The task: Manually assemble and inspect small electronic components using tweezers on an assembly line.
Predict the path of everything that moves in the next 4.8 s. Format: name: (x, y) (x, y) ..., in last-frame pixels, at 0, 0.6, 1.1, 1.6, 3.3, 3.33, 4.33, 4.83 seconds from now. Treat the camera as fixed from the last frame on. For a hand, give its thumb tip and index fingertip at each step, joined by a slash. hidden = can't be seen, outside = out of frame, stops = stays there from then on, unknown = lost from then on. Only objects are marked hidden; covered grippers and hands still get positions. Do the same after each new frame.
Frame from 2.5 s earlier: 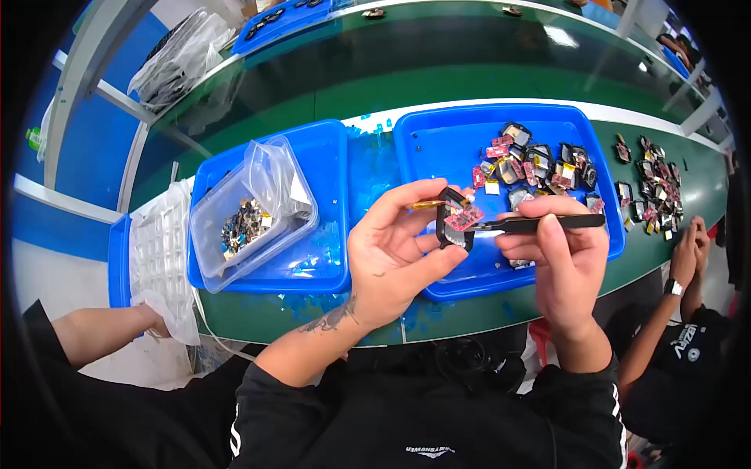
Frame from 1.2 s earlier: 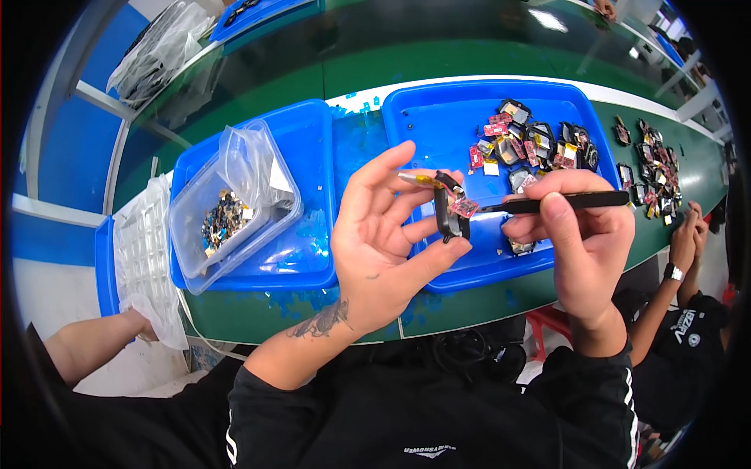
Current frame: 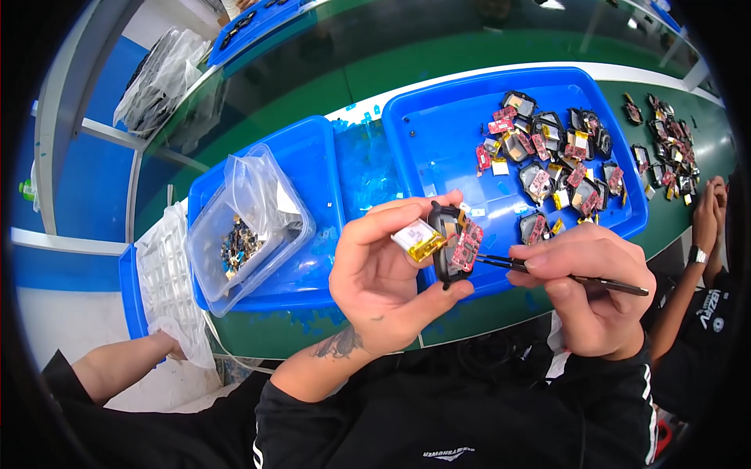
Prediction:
black watch case with red circuit board and battery: (452, 244) (450, 221) (460, 225) (459, 236) (443, 272) (443, 272) (450, 258) (453, 258)
black tweezers: (561, 274) (562, 222) (564, 216) (553, 232) (552, 299) (557, 295) stops
left hand: (468, 288)/(424, 215) (443, 247)/(421, 180) (464, 256)/(436, 185) (473, 275)/(391, 163) (452, 342)/(363, 229) (454, 345)/(365, 232) (467, 306)/(403, 218) (469, 304)/(406, 217)
right hand: (537, 285)/(533, 265) (567, 222)/(549, 202) (571, 204)/(553, 185) (553, 226)/(537, 214) (537, 321)/(529, 302) (545, 323)/(535, 297) (564, 313)/(555, 286) (554, 302)/(554, 281)

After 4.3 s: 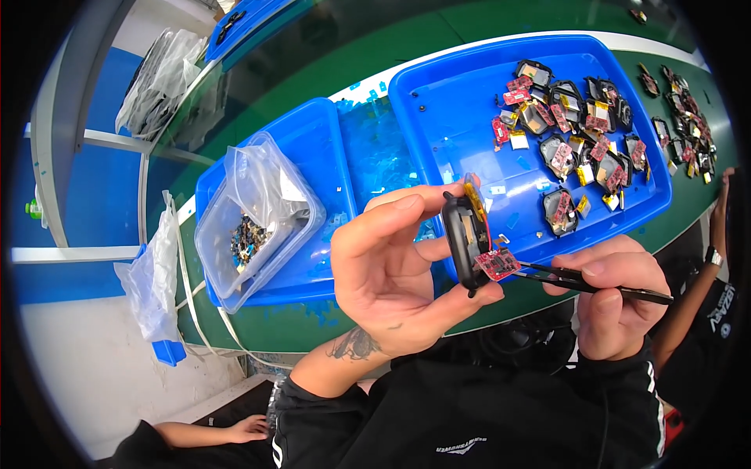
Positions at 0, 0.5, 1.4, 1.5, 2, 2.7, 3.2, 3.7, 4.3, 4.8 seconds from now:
black watch case with red circuit board and battery: (469, 242) (474, 240) (466, 242) (468, 243) (462, 261) (482, 250) (470, 254) (486, 263) (483, 264) (493, 263)
black tweezers: (590, 283) (593, 279) (583, 304) (582, 305) (617, 261) (617, 244) (566, 247) (576, 256) (572, 256) (580, 249)
left hand: (490, 293)/(413, 198) (491, 291)/(416, 196) (470, 307)/(378, 214) (472, 304)/(384, 220) (470, 350)/(374, 230) (492, 305)/(442, 220) (498, 288)/(421, 235) (502, 291)/(446, 248) (500, 286)/(444, 249) (500, 275)/(445, 238)
right hand: (596, 301)/(586, 270) (585, 289)/(585, 265) (566, 322)/(571, 308) (565, 318)/(570, 307) (660, 260)/(628, 247) (666, 228)/(584, 205) (578, 237)/(555, 221) (573, 254)/(551, 231) (571, 250)/(549, 227) (585, 238)/(558, 223)

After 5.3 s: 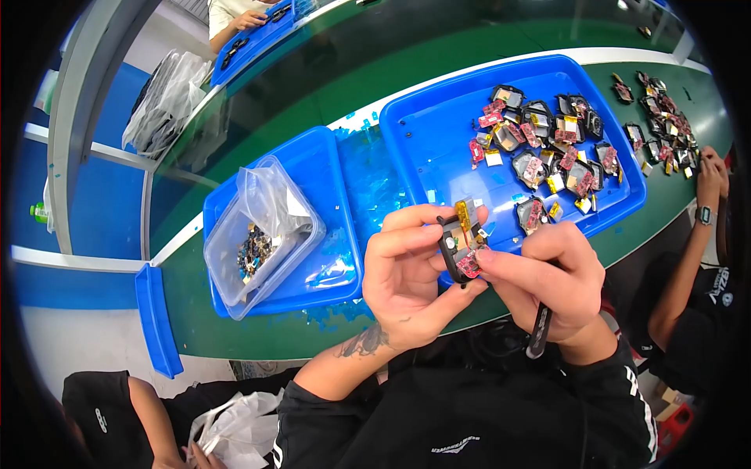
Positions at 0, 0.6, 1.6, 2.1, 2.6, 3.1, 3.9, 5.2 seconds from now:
black watch case with red circuit board and battery: (461, 249) (491, 245) (452, 46) (515, 29) stops
black tweezers: (542, 322) (584, 255) (471, 25) (533, 53) (601, 107) (566, 158) (553, 221) (540, 234)
black watch case with red circuit board and battery: (506, 97) (506, 97) (506, 97) (514, 84) (541, 123) (504, 179) (447, 221) (443, 242)
right hand: (489, 275)/(487, 255) (538, 254)/(527, 231) (460, 49)/(480, 43) (517, 78)/(524, 76) (557, 103)/(546, 100) (520, 149)/(519, 148) (501, 219)/(503, 205) (496, 220)/(486, 209)

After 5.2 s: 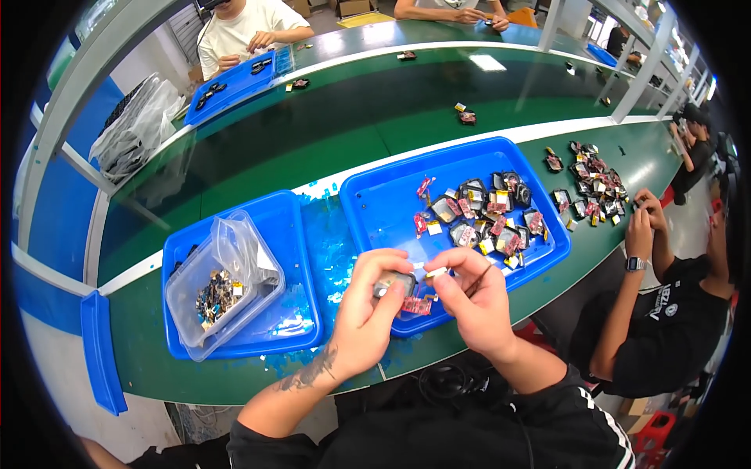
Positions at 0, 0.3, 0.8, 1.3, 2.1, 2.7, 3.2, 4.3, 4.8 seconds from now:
black tweezers: (475, 283) (474, 245) (467, 264) (482, 269) (481, 288) (499, 277) (454, 317) (300, 201) (392, 221)
black watch case with red circuit board and battery: (399, 290) (404, 285) (412, 289) (415, 291) (419, 290) (419, 297) (407, 305) (428, 291) (425, 296)
left hand: (394, 285)/(398, 263) (426, 295)/(426, 281) (426, 302)/(425, 291) (434, 304)/(431, 295) (432, 294)/(435, 291) (433, 299)/(436, 289) (428, 306)/(428, 298) (437, 295)/(438, 285) (432, 297)/(433, 284)
right hand: (439, 274)/(431, 266) (434, 247)/(420, 241) (439, 275)/(438, 283) (442, 290)/(446, 288) (442, 287)/(438, 279) (456, 274)/(454, 269) (446, 297)/(447, 291) (296, 202)/(285, 193) (387, 235)/(384, 226)

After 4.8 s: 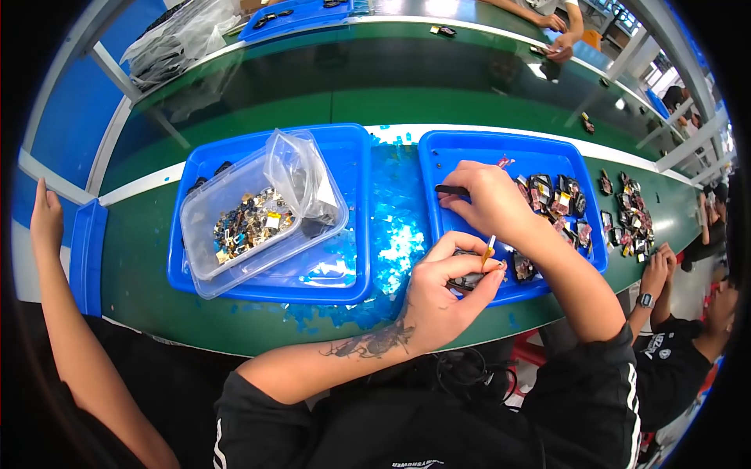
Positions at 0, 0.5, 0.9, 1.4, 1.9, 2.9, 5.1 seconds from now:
black tweezers: (458, 191) (551, 246) (550, 274) (549, 278) (551, 286) (552, 265) (546, 299)
left hand: (494, 278)/(499, 266) (489, 276)/(494, 262) (495, 280)/(498, 264) (495, 284)/(498, 269) (496, 283)/(500, 270) (492, 296)/(497, 287) (483, 264)/(479, 268)
right hand: (450, 204)/(447, 194) (519, 251)/(514, 252) (507, 270)/(507, 270) (510, 263)/(512, 261) (513, 265)/(519, 264) (512, 277)/(512, 275) (538, 320)/(548, 295)

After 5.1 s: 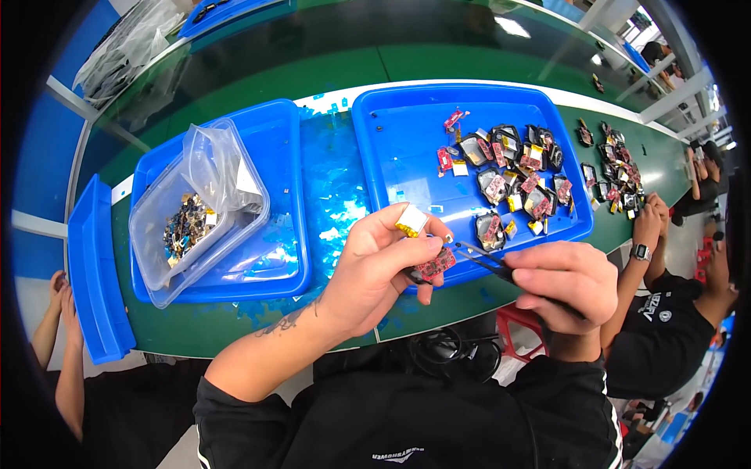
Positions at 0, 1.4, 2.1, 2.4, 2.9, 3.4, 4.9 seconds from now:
black tweezers: (516, 278) (529, 230) (520, 239) (523, 247) (527, 238) (527, 244) (529, 271)
black watch case with red circuit board and battery: (425, 258) (428, 232) (436, 232) (444, 232) (439, 220) (443, 226) (447, 232)
left hand: (434, 239)/(430, 244) (422, 239)/(427, 180) (419, 250)/(423, 187) (421, 237)/(419, 185) (423, 220)/(415, 179) (437, 239)/(413, 183) (437, 250)/(416, 188)
right hand: (509, 303)/(518, 274) (531, 230)/(518, 216) (523, 243)/(511, 229) (523, 249)/(509, 232) (544, 243)/(530, 227) (532, 250)/(526, 238) (508, 275)/(515, 262)

